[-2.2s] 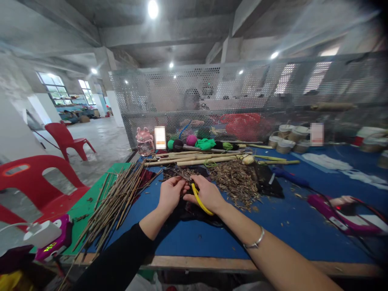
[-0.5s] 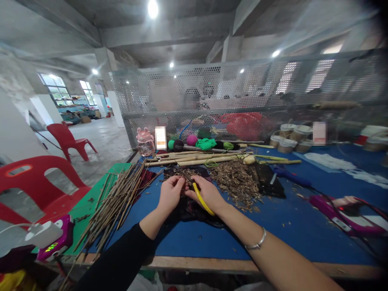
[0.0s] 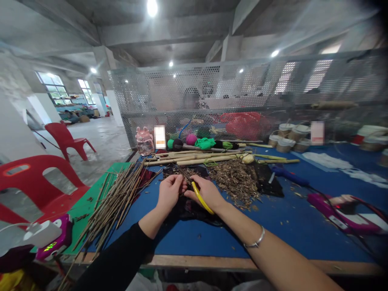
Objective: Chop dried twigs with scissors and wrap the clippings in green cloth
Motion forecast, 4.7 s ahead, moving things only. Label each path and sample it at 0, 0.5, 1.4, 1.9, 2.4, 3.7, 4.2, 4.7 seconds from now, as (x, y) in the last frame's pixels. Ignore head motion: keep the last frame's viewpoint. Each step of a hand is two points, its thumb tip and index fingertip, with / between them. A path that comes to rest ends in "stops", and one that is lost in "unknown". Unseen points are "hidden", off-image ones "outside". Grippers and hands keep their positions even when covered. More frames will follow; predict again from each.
scissors with yellow and red handles: (195, 188) (194, 189) (194, 189) (194, 189) (197, 184) (199, 181) (206, 176) (223, 167)
thin dried twig: hidden hidden hidden hidden hidden hidden (130, 188) (196, 209)
left hand: (184, 176)/(184, 180) (185, 178)/(185, 181) (184, 176)/(185, 182) (184, 178)/(186, 180) (186, 185)/(184, 188) (112, 193)/(113, 192) (130, 180)/(135, 180) (206, 194)/(206, 199)
right hand: (185, 193)/(189, 182) (184, 195)/(187, 180) (185, 192)/(187, 186) (185, 193)/(188, 183) (190, 186)/(192, 177) (192, 183)/(193, 175) (197, 174)/(197, 173) (212, 164)/(214, 161)

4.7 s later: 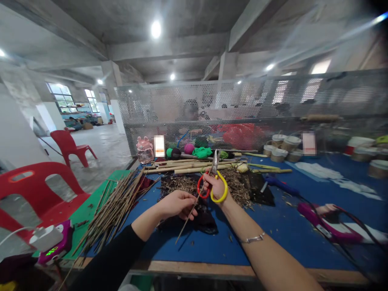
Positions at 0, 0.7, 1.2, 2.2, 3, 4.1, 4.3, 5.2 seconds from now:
scissors with yellow and red handles: (215, 176) (214, 178) (211, 178) (200, 182) (197, 183) (190, 194) stops
thin dried twig: (189, 216) (186, 210) (184, 180) (188, 197) (180, 203) (181, 208) stops
left hand: (197, 202)/(198, 207) (192, 195)/(193, 196) (170, 177)/(170, 178) (190, 202)/(188, 186) (187, 196)/(185, 193) (183, 187)/(184, 191) stops
right hand: (205, 174)/(207, 171) (203, 173)/(208, 171) (199, 176)/(205, 168) (189, 185)/(193, 178) (188, 187)/(189, 179) (180, 204)/(184, 183) (178, 203)/(182, 183) (180, 201)/(184, 187)

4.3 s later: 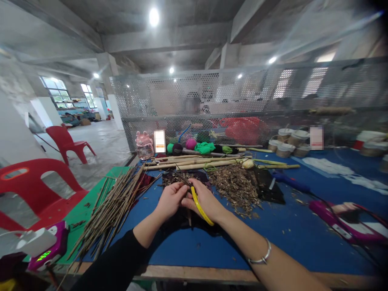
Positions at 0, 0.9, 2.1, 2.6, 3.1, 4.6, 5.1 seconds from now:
thin dried twig: (189, 210) (186, 209) (186, 206) (186, 207) (185, 207) (185, 202) (185, 203)
right hand: (183, 202)/(186, 180) (184, 200)/(188, 185) (185, 196)/(187, 187) (185, 200)/(188, 185) (184, 203)/(187, 185) (187, 199)/(190, 184) (186, 198)/(190, 187)

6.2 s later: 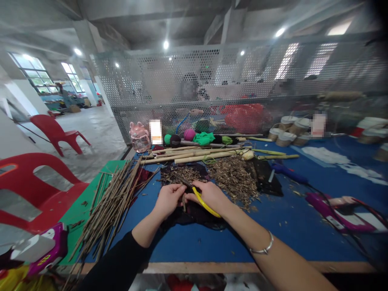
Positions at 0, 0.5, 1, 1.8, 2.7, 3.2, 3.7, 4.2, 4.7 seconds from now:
thin dried twig: (184, 202) (183, 200) (185, 195) (186, 193) (186, 194) (184, 188) stops
right hand: (188, 195)/(193, 192) (187, 197)/(191, 188) (185, 198)/(189, 183) (187, 199)/(190, 180) (187, 203)/(190, 183) (188, 194)/(196, 193) (187, 196)/(193, 189) (189, 196)/(197, 194) (187, 202)/(192, 187)

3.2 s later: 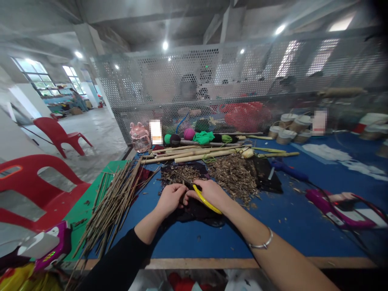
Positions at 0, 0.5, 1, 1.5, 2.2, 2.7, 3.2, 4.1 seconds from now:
scissors with yellow and red handles: (196, 190) (195, 191) (196, 191) (195, 189) (194, 192) (196, 187) (193, 194) (194, 198)
thin dried twig: (184, 187) (184, 188) (183, 187) (183, 188) (183, 189) (182, 186) (183, 189) (176, 180)
left hand: (188, 186)/(189, 193) (186, 183)/(188, 188) (187, 186)/(188, 193) (187, 183)/(186, 187) (186, 184)/(186, 190) (184, 184)/(183, 180) (187, 184)/(185, 192) (179, 178)/(179, 183)
right hand: (188, 193)/(195, 191) (187, 194)/(192, 187) (189, 194)/(196, 192) (186, 200)/(191, 186) (186, 198)/(193, 192) (186, 193)/(192, 180) (183, 199)/(189, 188) (193, 195)/(197, 190)

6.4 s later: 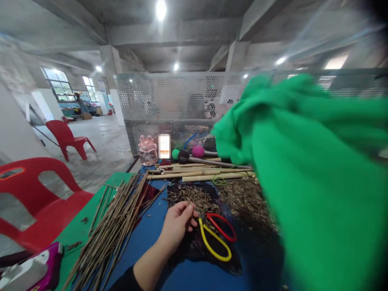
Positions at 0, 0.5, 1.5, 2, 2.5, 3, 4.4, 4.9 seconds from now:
scissors with yellow and red handles: (210, 228) (210, 228) (212, 215) (206, 223) stops
thin dried twig: (192, 206) (189, 202) (180, 194) (192, 212) (191, 212) (192, 211) (196, 215) (194, 213)
left hand: (196, 205)/(196, 210) (194, 202)/(195, 207) (185, 199)/(185, 198) (197, 211)/(196, 212) (196, 210)/(195, 217) (197, 210)/(196, 215) (200, 213)/(198, 220) (198, 208)/(197, 217)

